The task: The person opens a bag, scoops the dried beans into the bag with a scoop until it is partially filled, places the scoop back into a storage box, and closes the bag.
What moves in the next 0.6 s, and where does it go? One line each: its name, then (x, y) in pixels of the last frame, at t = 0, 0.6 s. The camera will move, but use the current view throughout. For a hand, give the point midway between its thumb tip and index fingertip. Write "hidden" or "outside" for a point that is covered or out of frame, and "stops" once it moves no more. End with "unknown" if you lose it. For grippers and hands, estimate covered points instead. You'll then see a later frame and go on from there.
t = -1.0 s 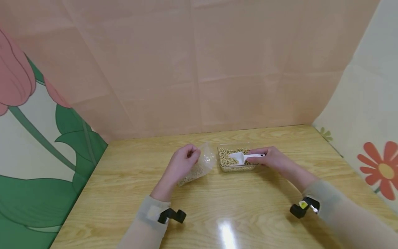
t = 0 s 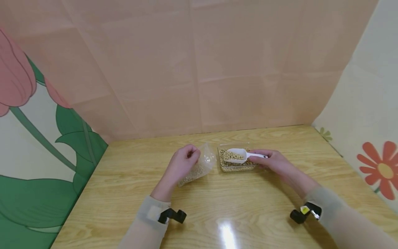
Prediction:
white plastic scoop: (241, 156) (246, 148)
right hand: (257, 156) (264, 150)

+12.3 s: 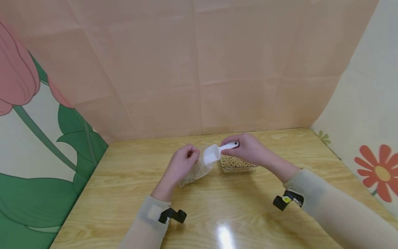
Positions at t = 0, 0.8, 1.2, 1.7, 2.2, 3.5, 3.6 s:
white plastic scoop: (216, 152) (245, 148) (252, 151) (254, 151) (250, 153) (240, 158) (240, 158)
right hand: (229, 151) (260, 146) (265, 149) (265, 149) (261, 150) (253, 156) (252, 156)

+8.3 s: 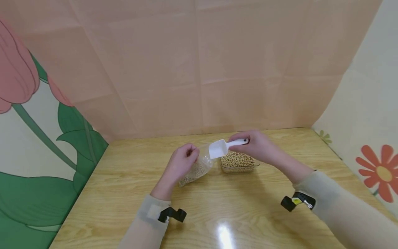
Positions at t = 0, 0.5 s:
white plastic scoop: (223, 147) (243, 145)
right hand: (236, 146) (257, 143)

